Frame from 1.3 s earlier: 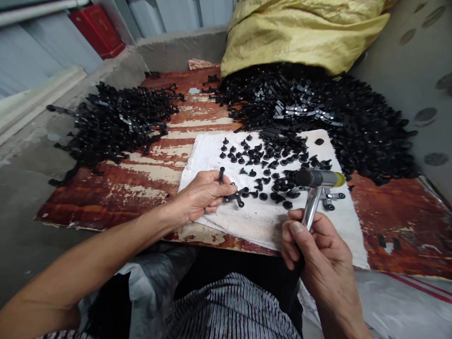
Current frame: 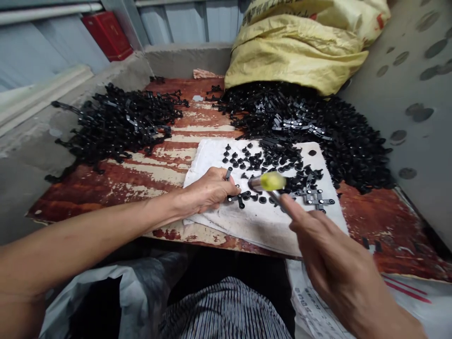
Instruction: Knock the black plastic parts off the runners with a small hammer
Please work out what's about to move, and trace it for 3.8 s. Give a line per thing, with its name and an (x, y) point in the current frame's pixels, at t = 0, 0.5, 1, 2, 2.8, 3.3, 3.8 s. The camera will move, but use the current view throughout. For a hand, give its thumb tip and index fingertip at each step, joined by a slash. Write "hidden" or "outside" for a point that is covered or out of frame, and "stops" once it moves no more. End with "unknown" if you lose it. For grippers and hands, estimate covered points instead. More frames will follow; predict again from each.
small hammer with yellow and black tips: (281, 201) (293, 205) (293, 211) (288, 219) (289, 218) (289, 218) (301, 214)
black plastic cross-shaped linkage: (232, 195) (231, 196) (226, 193) (229, 185) (231, 187) stops
left hand: (241, 191)/(232, 187) (242, 191)/(232, 187) (231, 187)/(226, 183) (235, 182)/(229, 179) stops
right hand: (301, 237)/(286, 196) (301, 229)/(295, 185) (305, 236)/(293, 199) (297, 236)/(286, 205) (297, 237)/(284, 207) (297, 237)/(287, 205) (306, 232)/(302, 194)

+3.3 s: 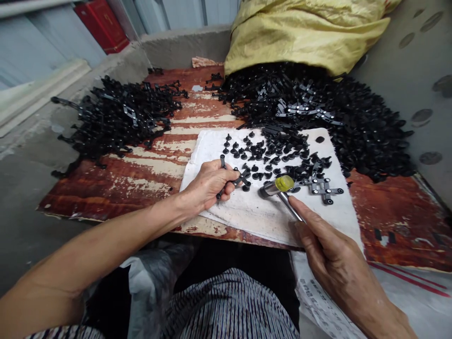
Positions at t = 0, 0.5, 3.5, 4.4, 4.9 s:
small hammer with yellow and black tips: (292, 208) (304, 202) (318, 210) (319, 210) (313, 183)
black plastic cross-shaped linkage: (231, 180) (232, 180) (243, 191) stops
left hand: (238, 175)/(233, 170) (238, 175)/(233, 169) (254, 174)/(239, 187) (251, 174)/(238, 183) (248, 175)/(237, 183)
right hand: (301, 228)/(290, 195) (309, 222)/(305, 179) (319, 225)/(317, 195) (319, 227)/(320, 193) (313, 208)/(306, 166)

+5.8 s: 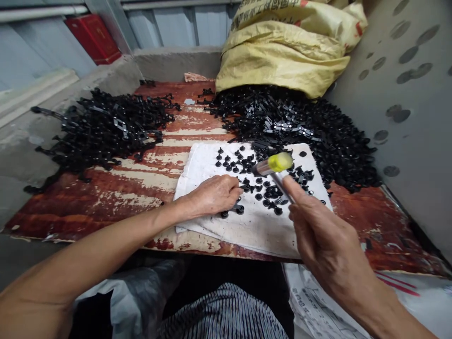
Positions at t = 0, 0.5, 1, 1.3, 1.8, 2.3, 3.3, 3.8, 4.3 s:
small hammer with yellow and black tips: (285, 188) (270, 211) (284, 224) (288, 223) (323, 223) (322, 224) (317, 221) (297, 198) (313, 197)
black plastic cross-shaped linkage: (234, 204) (252, 221) (245, 221) (254, 215) (254, 208) stops
left hand: (240, 189)/(232, 197) (253, 215)/(247, 222) (250, 197)/(243, 202) (255, 205)/(249, 218) (253, 201)/(244, 210) (256, 200)/(247, 209) (261, 203)/(241, 210) (257, 202)/(241, 209) (256, 202)/(240, 210)
right hand: (290, 214)/(273, 179) (265, 217)/(264, 219) (275, 228)/(274, 236) (280, 229)/(277, 227) (306, 224)/(302, 222) (308, 224)/(303, 221) (305, 226)/(298, 220) (310, 225)/(298, 188) (316, 225)/(301, 187)

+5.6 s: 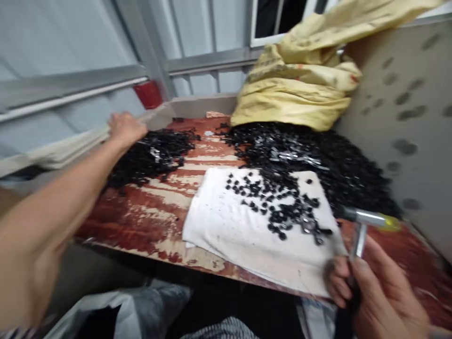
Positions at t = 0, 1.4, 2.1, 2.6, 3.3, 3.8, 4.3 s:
small hammer with yellow and black tips: hidden (397, 262) (410, 283) (383, 273) (379, 271) stops
black plastic cross-shaped linkage: (312, 228) hidden (368, 292) (282, 257) (262, 237) (263, 237) (261, 233)

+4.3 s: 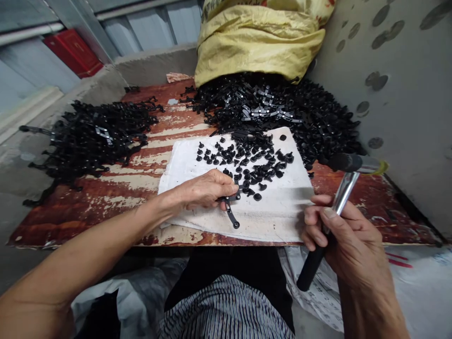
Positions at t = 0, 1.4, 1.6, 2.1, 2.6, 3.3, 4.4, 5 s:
small hammer with yellow and black tips: (338, 205) (297, 194) (291, 193) (275, 199) (287, 207) (250, 182) (301, 193) (303, 192)
black plastic cross-shaped linkage: (228, 199) (226, 197) (226, 199) (243, 212) (242, 215) (200, 206) (231, 192) (231, 190)
left hand: (241, 188)/(227, 199) (241, 191)/(222, 196) (240, 191)/(224, 197) (249, 216)/(229, 223) (248, 210)/(237, 208) (212, 198)/(204, 195) (240, 183)/(228, 183) (240, 181)/(233, 182)
right hand: (320, 206)/(315, 198) (297, 216)/(281, 176) (292, 220)/(275, 180) (259, 211)/(260, 209) (263, 212)/(267, 219) (257, 193)/(259, 193) (284, 197)/(293, 206) (288, 198)/(294, 206)

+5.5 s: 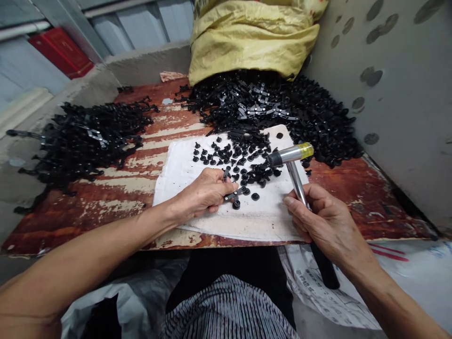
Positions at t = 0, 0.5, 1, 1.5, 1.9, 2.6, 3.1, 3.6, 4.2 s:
small hammer with yellow and black tips: (299, 190) (300, 189) (299, 189) (298, 188) (298, 188) (298, 189) (298, 189) (297, 189) (280, 198)
right hand: (285, 198)/(291, 205) (285, 197)/(291, 203) (285, 197)/(291, 204) (285, 197)/(290, 203) (286, 197)/(291, 204) (285, 198)/(290, 203) (285, 197)/(290, 203) (285, 197)/(290, 203) (296, 219)/(275, 185)

